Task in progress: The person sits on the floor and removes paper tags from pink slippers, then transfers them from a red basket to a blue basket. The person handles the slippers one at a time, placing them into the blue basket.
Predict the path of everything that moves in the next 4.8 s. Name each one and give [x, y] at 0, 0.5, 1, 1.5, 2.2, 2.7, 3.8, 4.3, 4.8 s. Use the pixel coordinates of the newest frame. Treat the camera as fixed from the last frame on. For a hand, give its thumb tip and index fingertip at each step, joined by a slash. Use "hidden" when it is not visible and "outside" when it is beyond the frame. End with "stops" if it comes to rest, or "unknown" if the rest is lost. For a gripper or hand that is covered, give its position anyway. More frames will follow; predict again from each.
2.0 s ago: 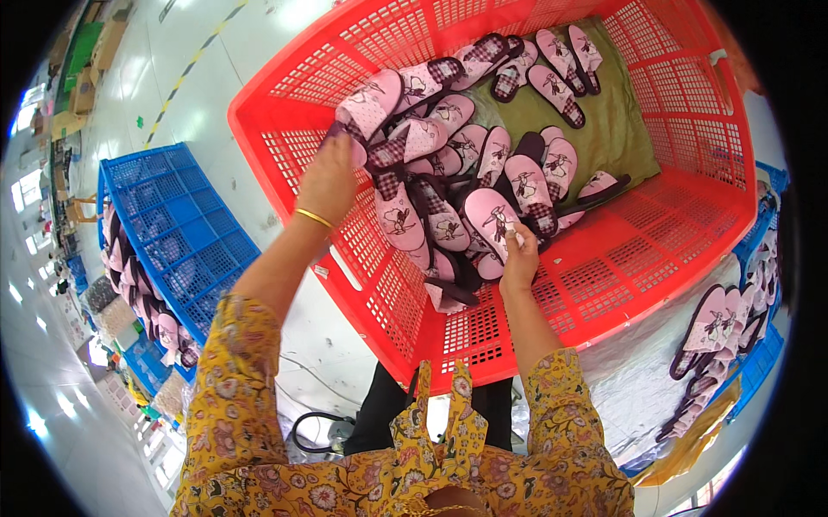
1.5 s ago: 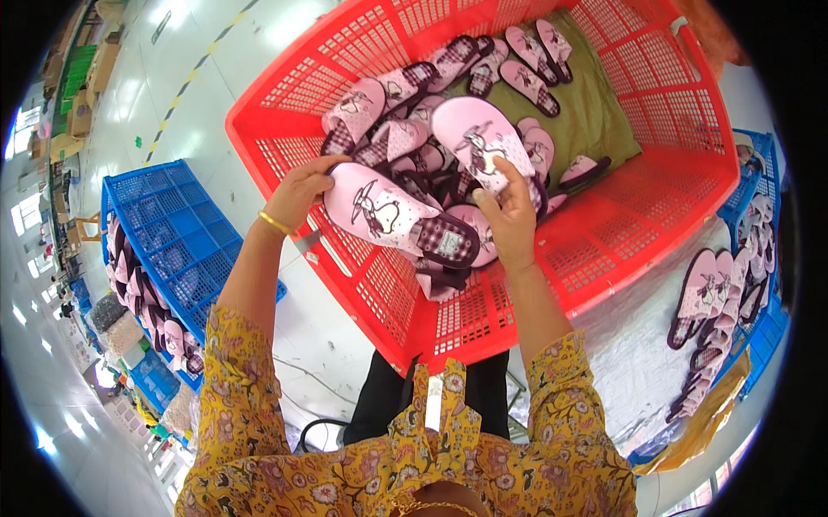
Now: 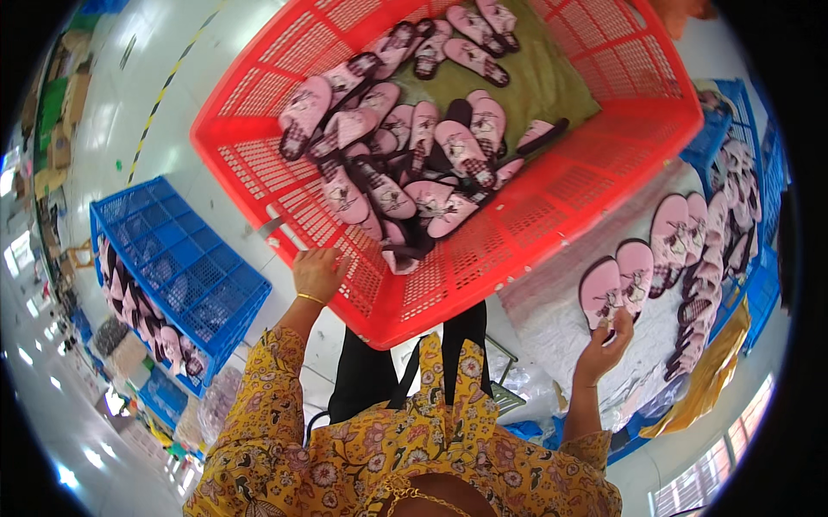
pink slipper with plaid insole: [342, 193] [335, 192] [361, 223] [374, 207] [365, 192] stops
pink slipper with plaid insole: [342, 131] [342, 131] [342, 131] [342, 131] [342, 131] [342, 131] [342, 131] [342, 131] [395, 131]
pink slipper with plaid insole: [422, 134] [422, 134] [422, 134] [422, 134] [422, 134] [424, 130] [413, 119] [418, 100] [410, 101]
left hand: [346, 259]/[335, 258] [273, 179]/[270, 177] [272, 182]/[269, 180] [272, 181]/[269, 180] [270, 183]/[268, 181] [267, 187]/[264, 185] [264, 184]/[264, 183] [267, 188]/[266, 184] [266, 193]/[266, 188]
right hand: [602, 320]/[617, 309] [345, 201]/[339, 189] [359, 226]/[361, 212] [391, 208]/[392, 212] [373, 199]/[376, 203] [420, 158]/[420, 160] [415, 134]/[428, 124] [420, 112]/[425, 103] [373, 118]/[390, 110]

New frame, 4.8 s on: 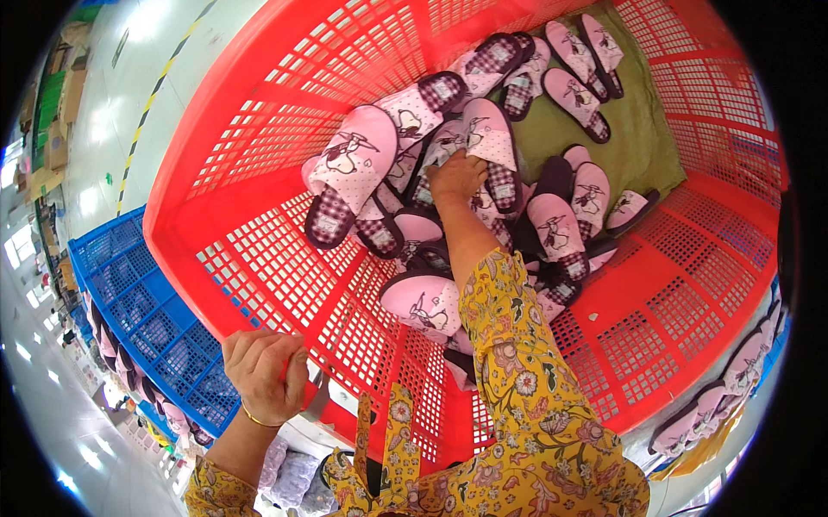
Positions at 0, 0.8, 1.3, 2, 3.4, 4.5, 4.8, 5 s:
pink slipper with plaid insole: [424, 304] [424, 304] [424, 304] [424, 304] [424, 304] [432, 294] [466, 266] [488, 239]
pink slipper with plaid insole: [481, 204] [554, 270] [595, 474] [600, 484] [600, 484] [600, 484] hidden hidden
pink slipper with plaid insole: [492, 149] [651, 221] [634, 461] stops
left hand: [297, 347]/[297, 343] [291, 319]/[289, 316] [283, 289]/[277, 288] [288, 298]/[284, 298] [305, 321]/[301, 321] [303, 327]/[299, 327] stops
right hand: [438, 167]/[461, 158] [590, 352]/[606, 328] [605, 487]/[611, 478] [602, 480]/[609, 474] [474, 364]/[482, 344] [453, 289]/[466, 275] [488, 265]/[497, 256] [502, 243]/[508, 235]

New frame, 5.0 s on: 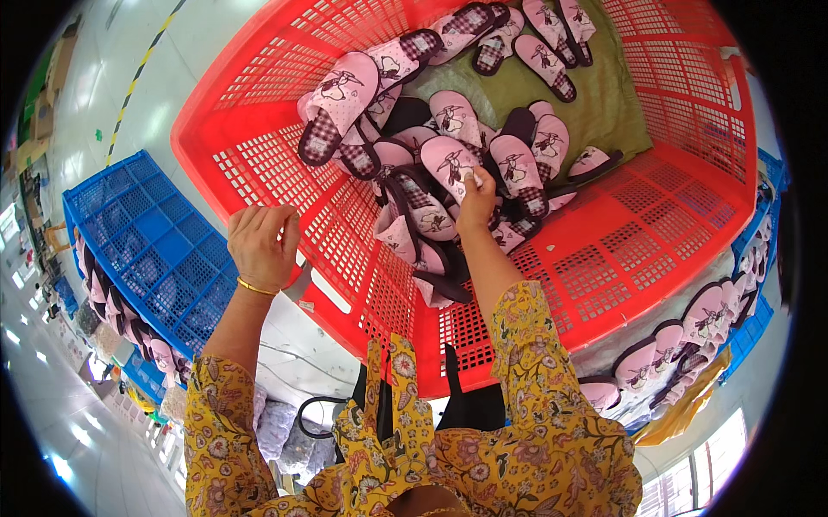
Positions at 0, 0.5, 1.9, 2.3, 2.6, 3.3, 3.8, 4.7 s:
pink slipper with plaid insole: [396, 225] [396, 225] [392, 208] [438, 216] [445, 221] stops
left hand: [294, 216]/[290, 214] [292, 217]/[289, 214] [293, 214]/[290, 212] [293, 215]/[290, 213] [293, 215]/[290, 213] [288, 215]/[287, 214] [292, 194]/[286, 167] outside
right hand: [467, 175]/[473, 169] [449, 211]/[455, 196] [394, 235]/[392, 224] [430, 234]/[438, 232] [436, 231]/[438, 233] [488, 197]/[491, 198] [490, 194]/[488, 195] [487, 53]/[494, 54]

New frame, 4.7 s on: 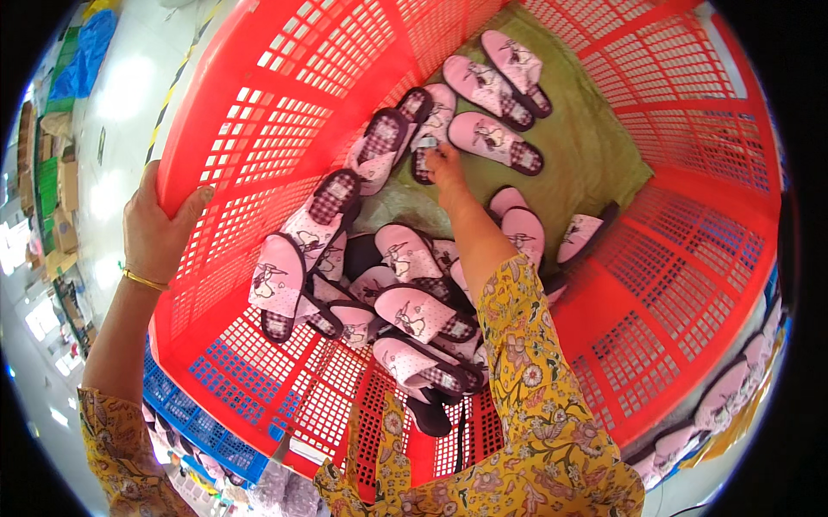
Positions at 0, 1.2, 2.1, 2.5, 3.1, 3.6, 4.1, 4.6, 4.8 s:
pink slipper with plaid insole: [423, 315] [423, 315] outside [749, 398] hidden [758, 387] stops
pink slipper with plaid insole: [424, 366] [400, 348] outside [718, 420] [731, 403] [734, 418] stops
pink slipper with plaid insole: [422, 366] [422, 366] [422, 366] [422, 366] [422, 366] [422, 366] [413, 349] [423, 351] [446, 346]
pink slipper with plaid insole: hidden hidden hidden hidden hidden [353, 324] [353, 324] [361, 311] [366, 307]
pink slipper with plaid insole: [432, 132] [493, 169] stops
left hand: [202, 189]/[177, 171] [218, 169]/[180, 148] [288, 347]/[269, 310] [348, 429]/[336, 412] [327, 419]/[319, 414] [262, 396]/[256, 392] [256, 398]/[252, 397] [358, 341]/[353, 337] [359, 326]/[367, 328]
right hand: [426, 151]/[438, 145] [418, 330]/[423, 324] outside/[589, 513] [731, 420]/[731, 410] [722, 421]/[722, 414] [425, 401]/[431, 393] [411, 365]/[431, 341] [432, 365]/[454, 347] [455, 363]/[471, 347]

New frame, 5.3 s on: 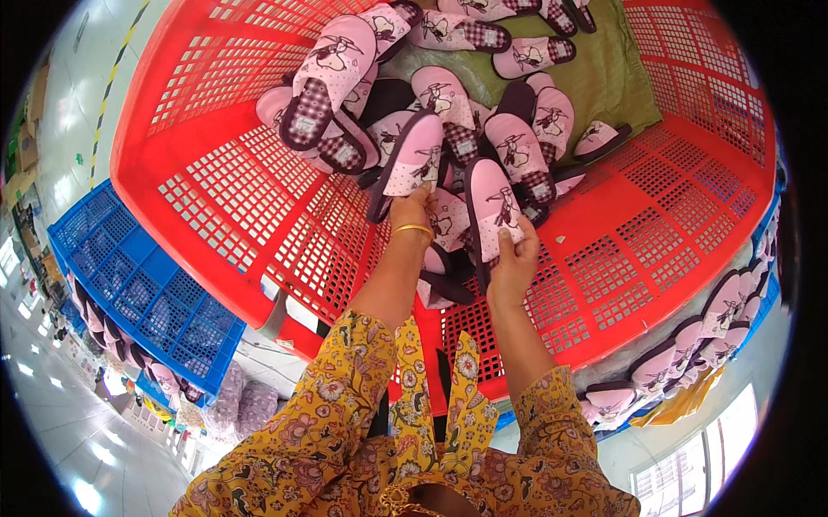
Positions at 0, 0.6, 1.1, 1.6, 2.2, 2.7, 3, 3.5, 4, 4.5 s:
pink slipper with plaid insole: [494, 213] [542, 199] [538, 204] [539, 196] [583, 202] [695, 371] [708, 375] [704, 364] stops
pink slipper with plaid insole: [411, 160] [474, 118] stops
pink slipper with plaid insole: [389, 133] [389, 133] [394, 135] [404, 143] [538, 195] [656, 416] [677, 390] [677, 380] stops
pink slipper with plaid insole: [323, 138] [323, 138] [323, 138] [323, 138] [323, 138] [323, 138] [323, 138] [323, 138] [323, 138] [346, 159]
left hand: [427, 182]/[422, 179] [387, 171]/[386, 165] [384, 159]/[380, 157] [385, 169]/[383, 165] [526, 249]/[515, 254] [529, 442]/[540, 430] [483, 391]/[489, 382] [397, 308]/[392, 296] [189, 168]/[187, 162] [188, 180]/[184, 176]
right hand: [506, 232]/[517, 218] [563, 231]/[570, 216] [562, 237]/[569, 218] [553, 229]/[563, 214] [522, 260]/[548, 234] [642, 418]/[662, 414] [673, 407]/[682, 400] [664, 392]/[676, 387] [497, 248]/[495, 240] [383, 162]/[391, 154]

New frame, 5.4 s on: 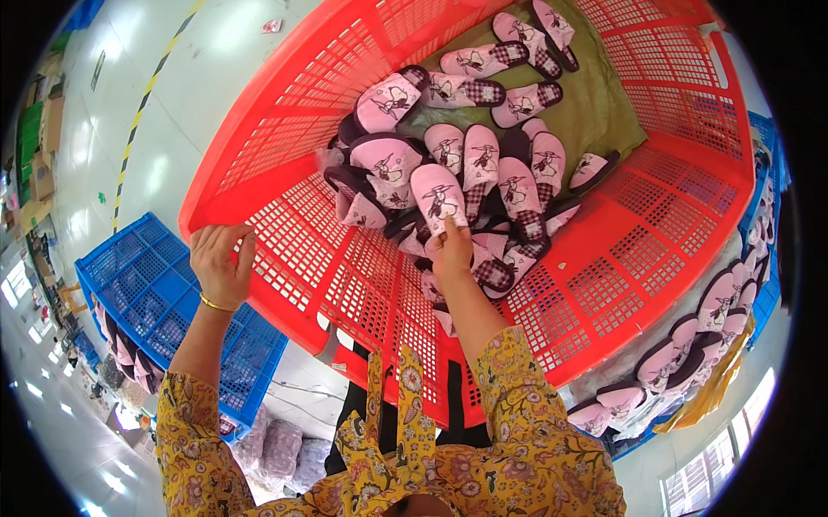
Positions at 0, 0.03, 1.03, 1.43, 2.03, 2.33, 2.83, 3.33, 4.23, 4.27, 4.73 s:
pink slipper with plaid insole: [440, 200] [440, 201] [476, 268] [490, 280] [556, 341] [612, 384] [592, 352] [549, 314] [557, 228] [557, 228] [582, 218]
pink slipper with plaid insole: [353, 198] [353, 198] [355, 199] [365, 219] [508, 292] [570, 321] [491, 292] [407, 280] [393, 238] stops
pink slipper with plaid insole: [476, 261] [476, 261] [476, 261] [476, 261] [476, 261] [476, 261] [476, 261] [476, 261] [470, 259] [470, 259] [461, 251]
left hand: [248, 236]/[245, 233] [249, 236]/[246, 234] [348, 215]/[343, 208] [352, 215]/[349, 207] [513, 322]/[508, 311] [570, 348]/[570, 336] [491, 308]/[475, 296] [413, 287]/[399, 284] [452, 267]/[460, 249] [457, 269]/[467, 251] [491, 260]/[488, 253]
right hand: [445, 218]/[445, 216] [447, 216]/[447, 214] [476, 275]/[483, 274] [477, 289]/[487, 280] [531, 323]/[536, 288] [592, 357]/[598, 329] [569, 339]/[574, 316] [537, 299]/[540, 282] [579, 244]/[582, 235] [580, 243]/[583, 234] [603, 246]/[603, 233]

